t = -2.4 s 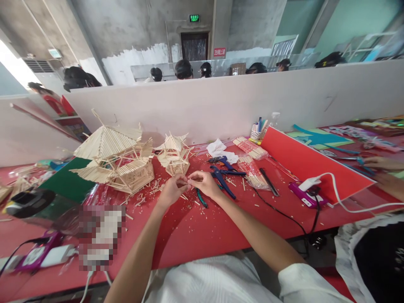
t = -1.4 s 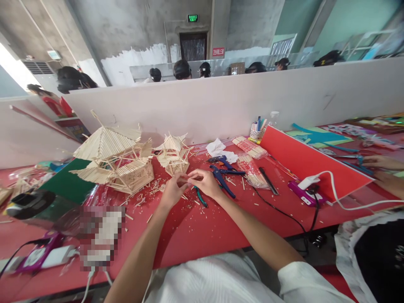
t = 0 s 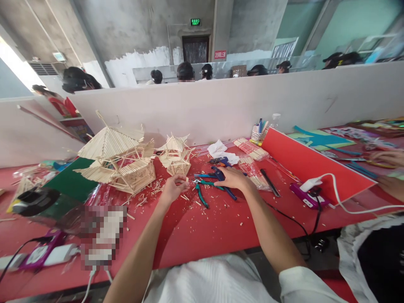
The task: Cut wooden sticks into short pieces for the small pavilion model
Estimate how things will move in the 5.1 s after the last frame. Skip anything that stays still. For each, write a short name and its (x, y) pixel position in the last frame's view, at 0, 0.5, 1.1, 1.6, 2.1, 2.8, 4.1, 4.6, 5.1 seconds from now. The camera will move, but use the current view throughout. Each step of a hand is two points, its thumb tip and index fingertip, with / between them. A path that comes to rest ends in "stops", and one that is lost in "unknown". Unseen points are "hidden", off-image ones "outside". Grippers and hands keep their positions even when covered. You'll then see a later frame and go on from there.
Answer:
small wooden stick assembly: (186, 180) (186, 180) (187, 180) (189, 181) (186, 183) (185, 184) (182, 187) (185, 194) (186, 198)
dark blue-handled cutters: (223, 182) (228, 187) (229, 175) (205, 180) (202, 182) (200, 183) (194, 186) (213, 174) (217, 178)
left hand: (191, 183)/(186, 181) (191, 183)/(185, 180) (191, 183)/(185, 180) (193, 186)/(185, 180) (193, 188)/(184, 180) (192, 187)/(182, 179) (186, 189)/(179, 181) (183, 195)/(188, 197) (185, 198)/(185, 200)
right hand: (216, 184)/(218, 170) (221, 191)/(220, 174) (226, 179)/(220, 166) (211, 187)/(201, 181) (210, 187)/(200, 182) (207, 186)/(198, 183) (194, 187)/(202, 191) (210, 176)/(215, 170) (213, 174)/(212, 171)

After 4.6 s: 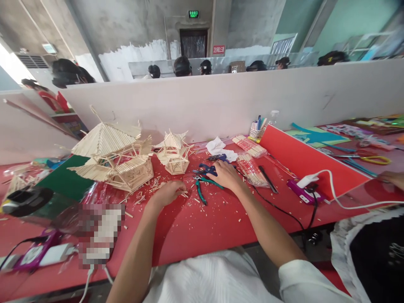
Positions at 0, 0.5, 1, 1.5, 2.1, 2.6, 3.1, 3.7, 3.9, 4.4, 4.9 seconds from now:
small wooden stick assembly: (184, 192) (184, 196) (184, 196) (185, 195) (185, 188) (185, 185) (185, 184) stops
left hand: (182, 193)/(186, 194) (184, 196)/(184, 198) (183, 196)/(184, 197) (178, 197)/(183, 198) (179, 192)/(185, 192) (186, 186)/(188, 186) (188, 188)/(191, 184) (187, 187)/(192, 179) (186, 186)/(192, 177) stops
right hand: (208, 174)/(214, 167) (211, 171)/(210, 168) (194, 183)/(192, 184) (188, 199)/(187, 197) (188, 191)/(186, 191) (190, 184)/(186, 185) (189, 184)/(184, 185) (189, 184)/(185, 184) stops

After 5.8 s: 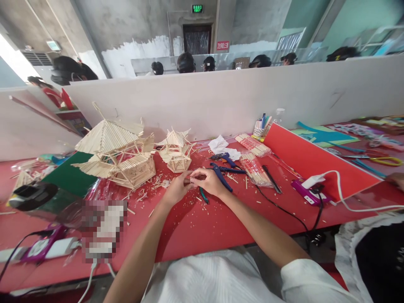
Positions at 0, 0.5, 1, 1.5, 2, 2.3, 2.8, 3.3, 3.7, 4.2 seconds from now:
small wooden stick assembly: (190, 179) (193, 178) (194, 178) (193, 178) (193, 179) (192, 179) (193, 178) (193, 179) (193, 178) (196, 174)
left hand: (195, 186)/(197, 174) (196, 184)/(198, 172) (195, 183)/(196, 174) (196, 184)/(197, 174) (194, 182)/(197, 173) (194, 183)/(197, 173) (192, 178)/(193, 179) (190, 180)/(191, 181) (186, 184)/(192, 183) (189, 178)/(190, 174)
right hand: (191, 180)/(191, 178) (194, 177)/(198, 170) (194, 179)/(195, 173) (194, 178)/(194, 172) (194, 178)/(194, 172) (192, 179)/(193, 173) (193, 182)/(191, 175) (193, 183)/(193, 177) (192, 182)/(193, 177) (194, 178)/(195, 173)

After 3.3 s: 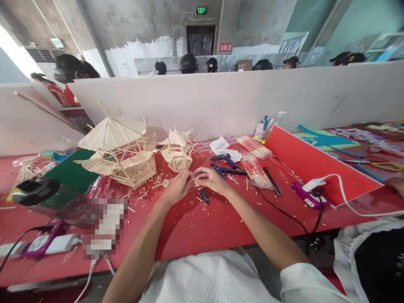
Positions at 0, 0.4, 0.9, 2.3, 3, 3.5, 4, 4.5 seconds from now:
left hand: (192, 180)/(192, 181) (187, 184)/(193, 183) (190, 178)/(191, 173) (197, 185)/(200, 175) stops

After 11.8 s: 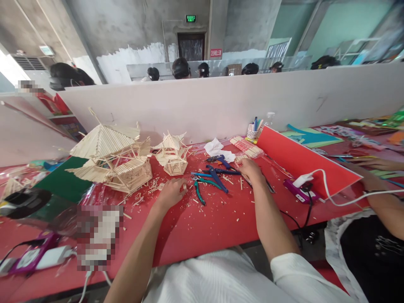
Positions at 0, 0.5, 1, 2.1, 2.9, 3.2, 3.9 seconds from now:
wrapped pair of wooden chopsticks: hidden hidden hidden (221, 159) (203, 165) (200, 166) (198, 165)
left hand: (185, 190)/(187, 186) (184, 190)/(187, 187) (185, 193)/(188, 186) (182, 185)/(188, 182) (185, 180)/(187, 185) stops
right hand: (237, 167)/(238, 165) (241, 166)/(236, 164) (237, 169)/(236, 164) (214, 157)/(211, 165) (212, 156)/(209, 161) (205, 161)/(202, 166) (195, 168)/(191, 173)

